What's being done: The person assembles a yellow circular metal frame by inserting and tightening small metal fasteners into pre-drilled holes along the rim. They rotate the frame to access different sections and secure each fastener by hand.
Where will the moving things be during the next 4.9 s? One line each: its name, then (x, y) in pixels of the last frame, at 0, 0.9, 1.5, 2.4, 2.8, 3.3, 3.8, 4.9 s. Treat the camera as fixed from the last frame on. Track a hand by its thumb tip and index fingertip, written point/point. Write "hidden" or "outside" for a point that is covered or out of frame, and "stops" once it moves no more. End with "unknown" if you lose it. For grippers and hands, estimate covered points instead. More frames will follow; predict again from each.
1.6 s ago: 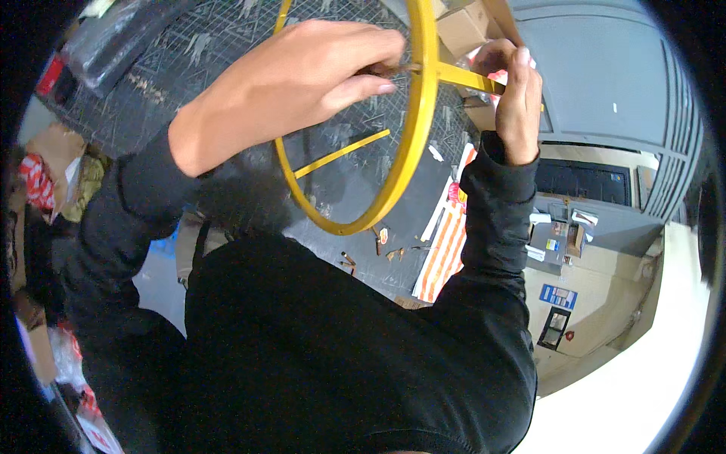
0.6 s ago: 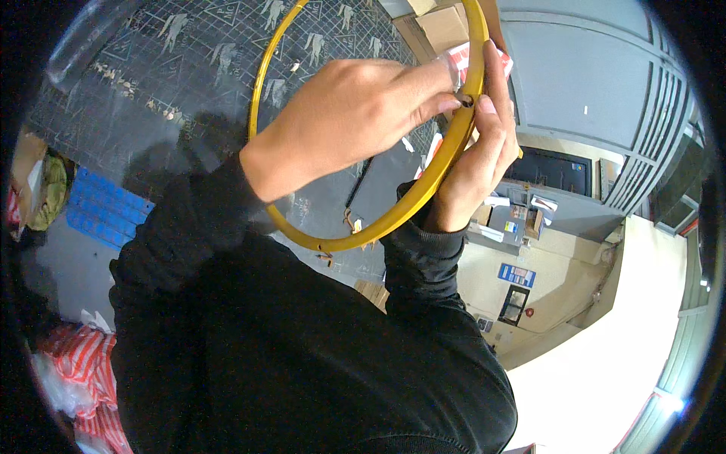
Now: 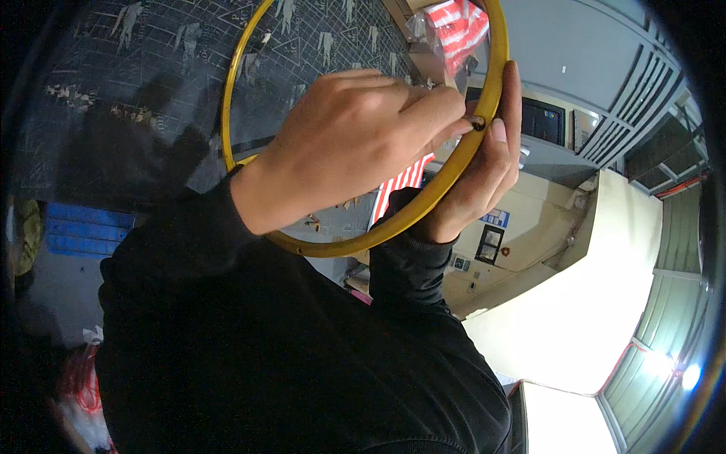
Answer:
yellow circular metal frame: (374, 119) (382, 116) (381, 113) (382, 115) (384, 110) (399, 94) (421, 77) (426, 88)
hex keys on a key ring: (467, 121) (474, 139) hidden hidden (477, 142) (448, 126) (443, 138) (434, 101)
left hand: (453, 127)/(442, 114) (460, 153)/(450, 135) (457, 171)/(447, 160) (453, 153)/(456, 138) (454, 162)/(447, 142) (397, 126)/(424, 107) (422, 140)/(436, 125) (407, 85)/(446, 77)
right hand: (502, 127)/(509, 69) (528, 140)/(526, 92) (528, 142)/(522, 90) (525, 137)/(519, 84) (516, 131)/(519, 84) (444, 138)/(513, 62) (432, 148)/(506, 63) (435, 138)/(506, 59)

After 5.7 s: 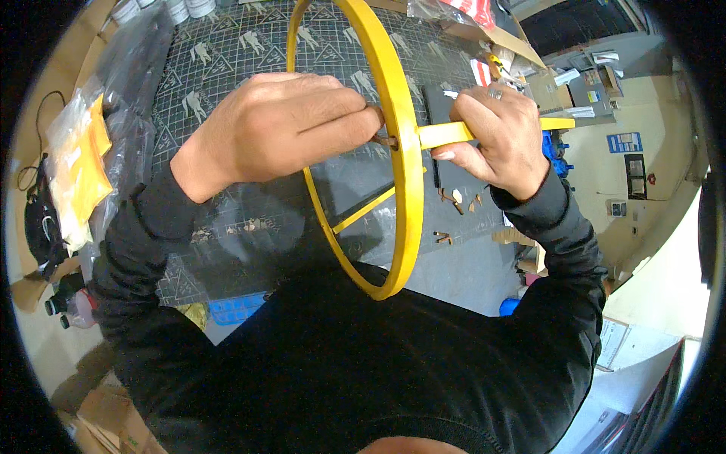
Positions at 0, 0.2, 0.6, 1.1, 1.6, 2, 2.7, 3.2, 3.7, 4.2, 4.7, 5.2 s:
yellow circular metal frame: (369, 142) (365, 142) (360, 137) (363, 144) (365, 163) (364, 161) (353, 173) (364, 164) (365, 165) (349, 179) (351, 171) (348, 158)
straight yellow metal bar: (493, 129) (489, 142) (482, 132) (490, 144) (484, 156) (484, 152) (479, 158) (486, 165) (492, 164) (486, 180) (485, 175) (475, 160)
hex keys on a key ring: (380, 140) (379, 162) (354, 140) (356, 150) (384, 157) (356, 144) (329, 115) (335, 222) (345, 244) (327, 240) (336, 214) (333, 170)
left hand: (338, 139)/(358, 120) (334, 143)/(358, 125) (330, 141)/(343, 116) (356, 163)/(351, 148) (355, 158)/(367, 137) (365, 141)/(366, 147) (401, 143)/(375, 118) (344, 214)/(366, 215) (341, 212)/(340, 205) (366, 239)/(336, 207) (362, 238)/(341, 213) (324, 196)/(334, 165)
right hand: (424, 162)/(465, 124) (419, 179)/(460, 142) (418, 157)/(454, 129) (429, 162)/(453, 132) (428, 172)/(431, 147) (416, 178)/(426, 141) (411, 186)/(415, 146) (407, 187)/(411, 145) (410, 177)/(417, 144) (388, 189)/(398, 155) (385, 186)/(400, 151) (392, 179)/(399, 137)

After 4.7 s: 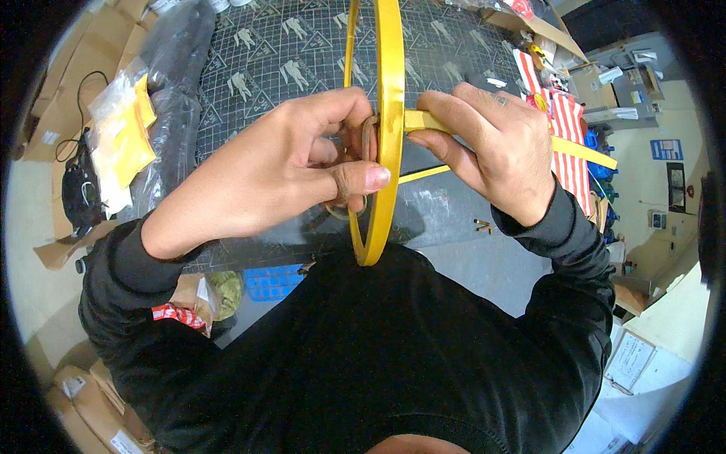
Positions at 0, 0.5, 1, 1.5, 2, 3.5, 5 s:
yellow circular metal frame: (380, 123) (379, 113) (441, 121) (438, 125) (445, 121) (451, 114) (462, 139)
straight yellow metal bar: (513, 134) (503, 120) (552, 113) (560, 105) (521, 83) (551, 107) hidden
hex keys on a key ring: (363, 159) (363, 124) (444, 98) (434, 87) (430, 106) (437, 126) (452, 167)
left hand: (386, 183)/(368, 161) (354, 148)/(365, 118) (420, 105)/(444, 85) (395, 84)/(409, 71) (437, 111)/(437, 94) (453, 134)/(444, 108) (493, 157)/(473, 132)
right hand: (415, 143)/(428, 107) (423, 138)/(428, 95) (485, 113)/(491, 84) (496, 112)/(500, 85) (512, 99)/(508, 74) (501, 125)/(498, 95) (538, 145)/(537, 109)

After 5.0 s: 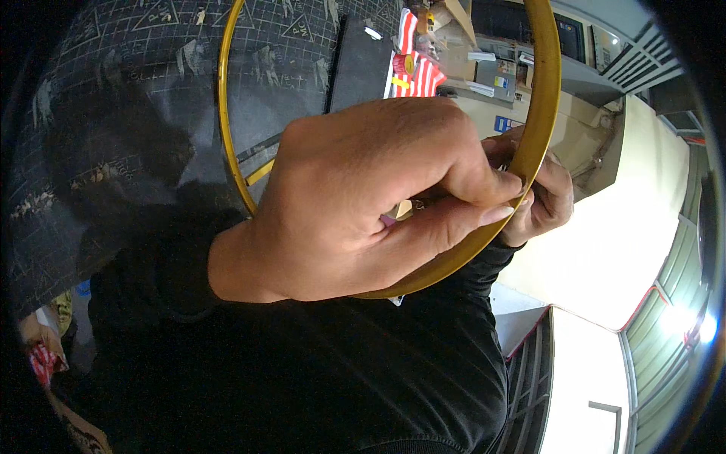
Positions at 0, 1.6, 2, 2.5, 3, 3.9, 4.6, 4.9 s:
yellow circular metal frame: (391, 131) (396, 126) (399, 134) (436, 129) (466, 163) (467, 186) (458, 195) (441, 192)
straight yellow metal bar: hidden hidden hidden (526, 165) (526, 168) (496, 153) (496, 160) (492, 158)
hex keys on a key ring: (414, 207) (426, 181) (500, 182) (439, 174) (349, 101) (481, 91) (417, 224) (409, 310)
left hand: (479, 210)/(488, 185) (482, 188)/(482, 169) (470, 196)/(481, 180) (422, 173)/(448, 166) (352, 147)/(368, 80) (471, 161)/(430, 44) (378, 233)/(454, 251) (371, 275)/(445, 281)
right hand: (516, 197)/(518, 145) (505, 187)/(506, 139) (485, 189)/(498, 142) (462, 179)/(485, 146) (455, 193)/(488, 162) (460, 177)/(483, 153) (451, 195)/(473, 162) (436, 192)/(460, 161)

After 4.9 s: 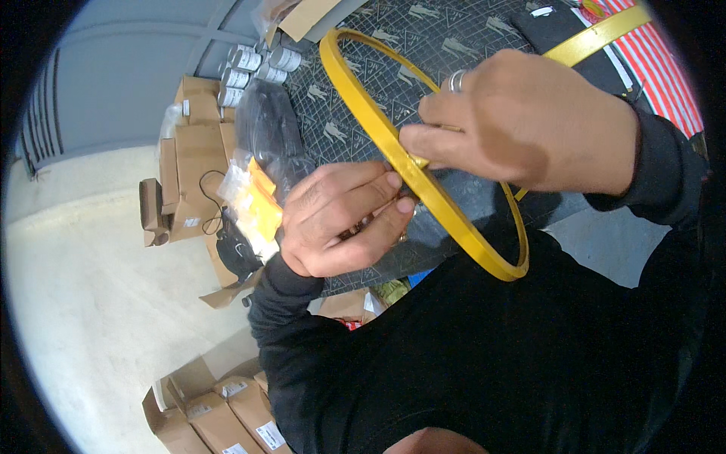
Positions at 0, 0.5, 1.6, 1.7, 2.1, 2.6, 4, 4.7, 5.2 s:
straight yellow metal bar: (533, 70) (532, 75) (538, 84) (543, 84) (550, 83) (547, 84) (554, 75) (542, 73) (550, 79)
hex keys on a key ring: (380, 218) (397, 229) (400, 205) (409, 207) (393, 196) (371, 183) (413, 234) (435, 207) (407, 200)
left hand: (412, 215)/(401, 206) (402, 219)/(391, 184) (390, 196)/(414, 154) (395, 195)/(424, 155) (392, 185)/(426, 187) (403, 198)/(385, 175) (405, 236)/(420, 212) (442, 216)/(433, 196) (419, 215)/(421, 188)
right hand: (450, 155)/(430, 131) (454, 160)/(431, 135) (461, 172)/(433, 156) (465, 170)/(438, 156) (468, 168)/(444, 152) (470, 176)/(444, 156) (483, 173)/(477, 135) (480, 176)/(481, 134) (476, 184)/(487, 143)

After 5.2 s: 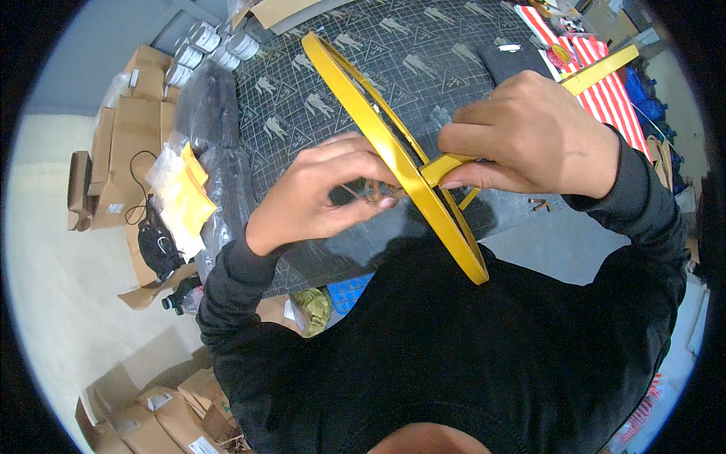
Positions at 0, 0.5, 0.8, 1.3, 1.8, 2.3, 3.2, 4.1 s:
straight yellow metal bar: (539, 102) (543, 108) (546, 105) (550, 106) (550, 104) (547, 106) (544, 109) (554, 118)
hex keys on a key ring: (374, 193) (382, 205) (373, 178) (359, 165) (404, 216) (408, 233) (414, 264) (398, 214)
left hand: (384, 210)/(392, 182) (385, 175)/(406, 192) (386, 173)/(403, 175) (396, 177)/(385, 150) (388, 212)/(389, 205) (384, 241)/(401, 243) (421, 232)/(415, 254) (416, 234)/(402, 210)

